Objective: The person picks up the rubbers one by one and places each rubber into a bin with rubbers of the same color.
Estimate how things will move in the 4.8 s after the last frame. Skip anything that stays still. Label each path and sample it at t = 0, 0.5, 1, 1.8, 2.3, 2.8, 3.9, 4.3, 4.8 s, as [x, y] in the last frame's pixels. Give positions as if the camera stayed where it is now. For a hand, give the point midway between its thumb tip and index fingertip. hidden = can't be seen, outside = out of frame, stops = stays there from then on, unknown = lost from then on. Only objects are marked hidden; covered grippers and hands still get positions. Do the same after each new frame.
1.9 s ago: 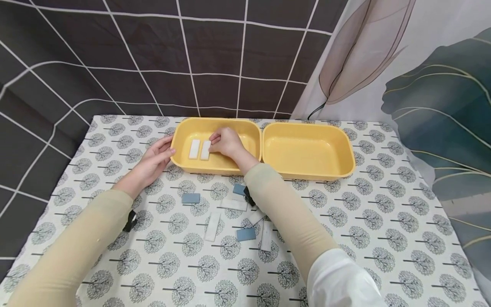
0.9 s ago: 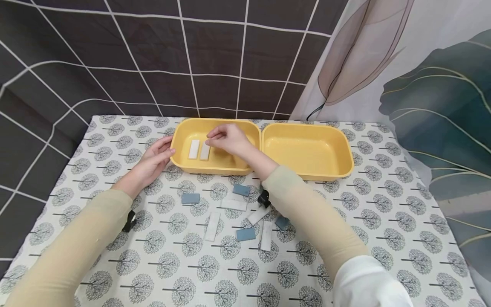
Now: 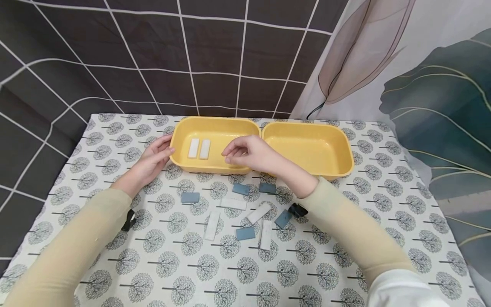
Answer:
right hand: [228, 159] [237, 177] [251, 200] [265, 222] [268, 226] [268, 228] [270, 231] stops

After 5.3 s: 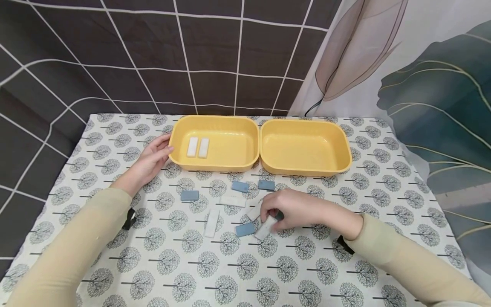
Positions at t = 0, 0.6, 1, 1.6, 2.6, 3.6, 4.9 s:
white rectangular rubber: [266, 228] [263, 217] [257, 205] [246, 180] [228, 149] [218, 149] [215, 147]
right hand: [271, 229] [265, 218] [259, 204] [246, 178] [228, 143] [218, 139] [216, 137]

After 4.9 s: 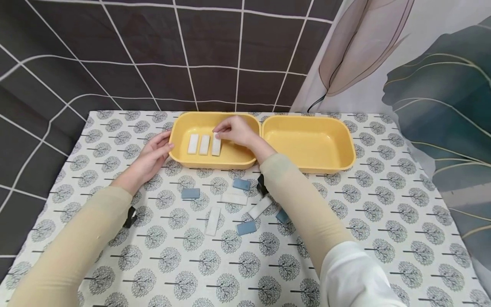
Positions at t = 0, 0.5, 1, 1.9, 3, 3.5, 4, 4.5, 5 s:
right hand: [217, 134] [218, 135] [218, 138] [218, 139] [217, 139] [217, 139] [217, 134] [215, 133] [227, 145]

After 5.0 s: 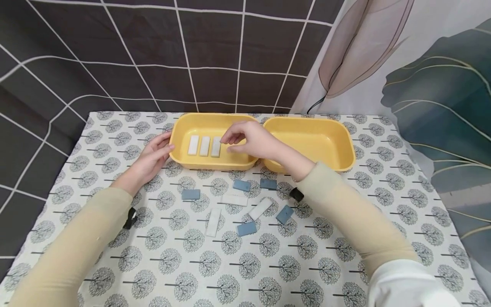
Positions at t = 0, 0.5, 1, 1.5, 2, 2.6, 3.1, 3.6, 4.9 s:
right hand: [228, 146] [240, 171] [247, 188] [254, 203] [256, 210] [257, 215] stops

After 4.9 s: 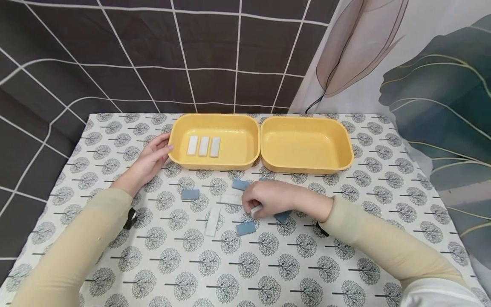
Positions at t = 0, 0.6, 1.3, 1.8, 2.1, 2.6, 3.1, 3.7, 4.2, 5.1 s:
white rectangular rubber: [256, 210] [255, 197] [252, 182] [248, 162] [244, 150] [238, 144] [233, 143] [231, 144] [229, 145] [226, 145]
right hand: [255, 216] [256, 201] [250, 178] [247, 155] [244, 142] [240, 134] [236, 132] [233, 133] [232, 135] [228, 136]

